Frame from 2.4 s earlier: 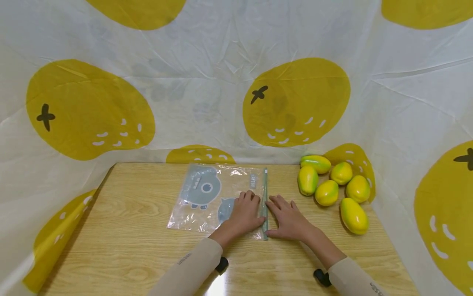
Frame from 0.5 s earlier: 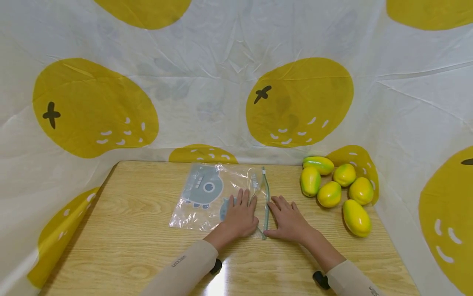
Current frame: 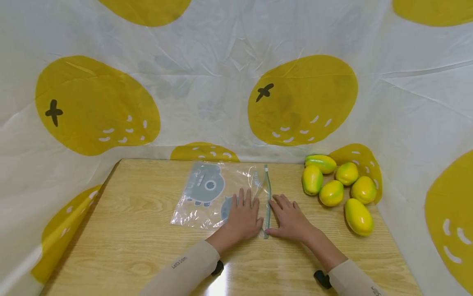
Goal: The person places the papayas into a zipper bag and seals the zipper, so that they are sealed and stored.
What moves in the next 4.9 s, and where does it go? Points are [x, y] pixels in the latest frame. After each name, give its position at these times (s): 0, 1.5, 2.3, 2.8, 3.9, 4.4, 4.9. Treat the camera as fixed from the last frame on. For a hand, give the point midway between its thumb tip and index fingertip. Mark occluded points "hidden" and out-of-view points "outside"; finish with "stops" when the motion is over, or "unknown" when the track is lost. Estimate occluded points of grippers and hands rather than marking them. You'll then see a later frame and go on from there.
left hand: [265, 209] [265, 211] [265, 212] [264, 213] [258, 206] stops
right hand: [272, 216] [273, 200] stops

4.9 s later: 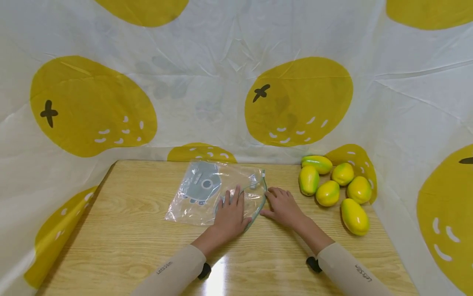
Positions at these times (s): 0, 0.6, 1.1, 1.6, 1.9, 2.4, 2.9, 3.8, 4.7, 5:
yellow-green papaya: [355, 217] [355, 217] [355, 217] [355, 217] [355, 217] [355, 217] [353, 216] [355, 209] [292, 192] [276, 194]
right hand: [268, 203] [268, 204] [271, 202] [297, 193] [325, 196] [355, 205] [357, 212] [362, 209] [300, 191] [284, 194]

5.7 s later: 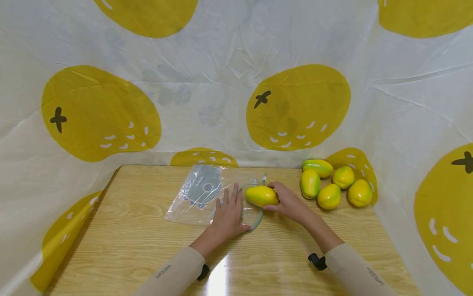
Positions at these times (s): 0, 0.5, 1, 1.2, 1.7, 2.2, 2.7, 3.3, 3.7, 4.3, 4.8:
yellow-green papaya: [262, 196] [257, 194] [252, 194] [250, 194] [245, 192] [241, 191] stops
right hand: [271, 197] [266, 196] [267, 195] [265, 197] [261, 196] [258, 195] [263, 196] [304, 192] [325, 192] [327, 196] [333, 200]

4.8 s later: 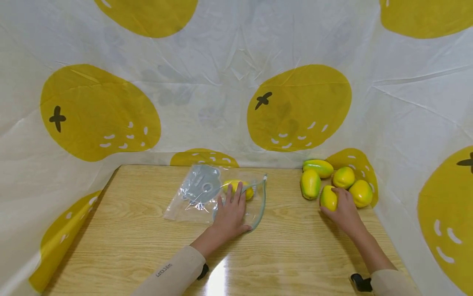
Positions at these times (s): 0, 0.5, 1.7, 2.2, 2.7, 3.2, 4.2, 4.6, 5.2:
yellow-green papaya: [330, 198] [331, 200] [283, 190] [272, 196] [266, 197] [263, 195] [248, 193] [244, 192] [241, 191]
right hand: [333, 200] [337, 200] [293, 192] [281, 197] [277, 198] [272, 196] [265, 193] [266, 191] [274, 188]

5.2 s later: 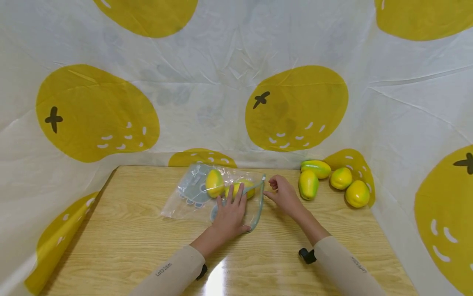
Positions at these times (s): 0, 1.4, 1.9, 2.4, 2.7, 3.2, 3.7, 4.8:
yellow-green papaya: [308, 185] [308, 183] [307, 184] [303, 189] [297, 193] [282, 196] [270, 196] [259, 194]
right hand: [272, 188] [315, 180] [315, 183] [310, 188] [304, 192] [290, 197] [279, 197] [271, 193]

